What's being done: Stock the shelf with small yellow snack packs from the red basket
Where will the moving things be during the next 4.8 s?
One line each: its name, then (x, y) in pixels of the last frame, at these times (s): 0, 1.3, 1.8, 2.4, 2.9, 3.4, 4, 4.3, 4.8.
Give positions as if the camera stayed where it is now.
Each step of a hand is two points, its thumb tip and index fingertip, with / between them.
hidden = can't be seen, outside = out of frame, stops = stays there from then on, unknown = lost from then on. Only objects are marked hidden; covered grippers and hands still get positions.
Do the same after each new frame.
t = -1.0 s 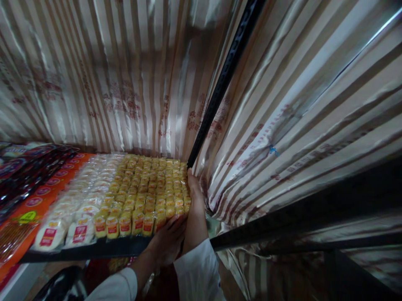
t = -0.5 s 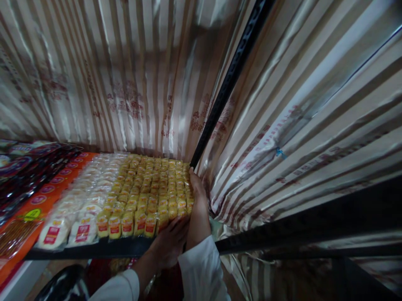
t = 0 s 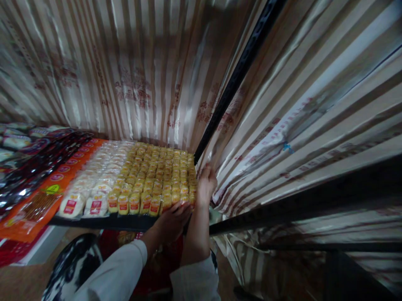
small yellow snack pack with red label: hidden hidden hidden (144, 253) (142, 262) (154, 254) (168, 229) (173, 217) (175, 209)
right hand: (209, 167)/(203, 164) (147, 251)/(143, 247) (145, 253)/(142, 249) (150, 253)/(144, 248) (151, 259)/(149, 244) (155, 260)/(157, 247) (172, 245)/(176, 229) (175, 240)/(175, 226) (173, 230)/(172, 216)

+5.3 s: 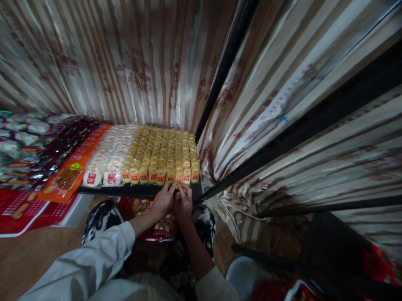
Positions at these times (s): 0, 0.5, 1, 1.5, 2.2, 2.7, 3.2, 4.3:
left hand: (173, 194)/(177, 182) (173, 196)/(177, 180) (174, 196)/(177, 180) (166, 201)/(173, 188) (151, 194)/(156, 181) (142, 192)/(144, 179) (138, 189)/(136, 177) (138, 186)/(137, 173)
right hand: (180, 193)/(177, 183) (183, 193)/(181, 181) (185, 192)/(184, 179) (184, 191)/(183, 180) (172, 185)/(172, 174) (144, 178)/(144, 167) (128, 166)/(132, 156) (126, 151)/(135, 143)

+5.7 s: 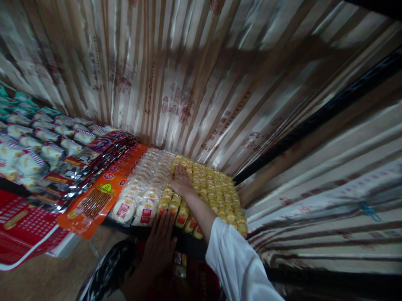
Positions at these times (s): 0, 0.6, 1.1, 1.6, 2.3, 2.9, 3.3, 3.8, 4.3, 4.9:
left hand: (174, 236)/(175, 217) (173, 236)/(175, 217) (173, 235)/(175, 217) (173, 240)/(175, 221) (186, 246)/(189, 227) (187, 242)/(189, 226) (189, 242)/(190, 225) stops
right hand: (170, 172)/(178, 166) (172, 166)/(180, 160) (189, 173)/(188, 167) (222, 270)/(215, 253) (201, 240)/(195, 223) (186, 195)/(187, 187) (182, 187)/(186, 181) (184, 180)/(188, 175) (183, 175)/(187, 172) (182, 170)/(185, 166)

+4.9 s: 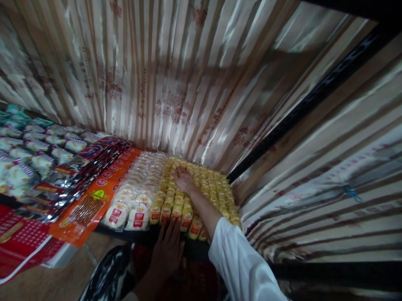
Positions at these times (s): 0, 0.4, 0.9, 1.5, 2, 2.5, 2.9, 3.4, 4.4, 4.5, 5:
left hand: (182, 240)/(183, 224) (182, 240)/(183, 224) (183, 239)/(184, 223) (183, 239)/(184, 224) (182, 239)/(184, 224) (179, 245)/(184, 228) (188, 249)/(193, 233) (190, 246)/(192, 233) (190, 245)/(194, 228) stops
right hand: (174, 171)/(178, 167) (194, 173)/(192, 170) (186, 165)/(184, 165) (186, 163)/(185, 164) (195, 168)/(192, 164) (219, 256)/(211, 246) (202, 238)/(196, 226) (185, 211)/(185, 200) (188, 183)/(188, 182) (185, 183)/(186, 183) (187, 180)/(188, 178)

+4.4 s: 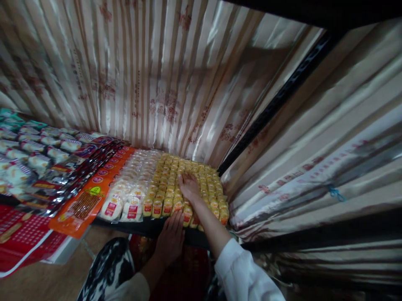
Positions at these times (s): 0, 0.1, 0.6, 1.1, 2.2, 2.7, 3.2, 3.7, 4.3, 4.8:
left hand: (181, 230)/(184, 216) (181, 230)/(185, 215) (182, 230)/(185, 216) (183, 230)/(185, 215) (181, 231)/(184, 217) (180, 235)/(184, 220) (182, 237)/(190, 223) (184, 233)/(189, 220) stops
right hand: (179, 176)/(180, 176) (176, 176)/(177, 177) (178, 173)/(179, 172) (181, 168)/(180, 167) (201, 198)/(198, 190) (188, 236)/(183, 221) (197, 213)/(192, 201) (192, 196)/(188, 188) (188, 185)/(185, 182) (187, 182)/(185, 177)

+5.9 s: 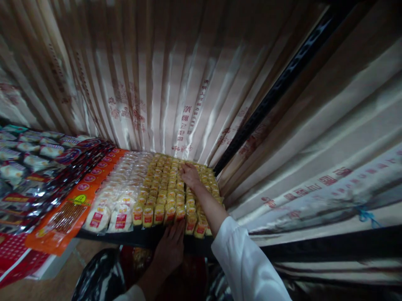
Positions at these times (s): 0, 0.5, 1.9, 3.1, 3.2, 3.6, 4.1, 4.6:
left hand: (183, 242)/(187, 225) (179, 244)/(187, 230) (189, 243)/(193, 228) (189, 243)/(193, 229) (189, 243)/(193, 229) (190, 243)/(194, 228) (190, 245)/(194, 228) (187, 247)/(195, 232)
right hand: (181, 170)/(179, 169) (215, 235)/(211, 223) (184, 186)/(183, 184) (184, 169)/(184, 166) (184, 168)/(185, 165) (186, 166)/(188, 165) (183, 167)/(186, 162) (218, 250)/(212, 240)

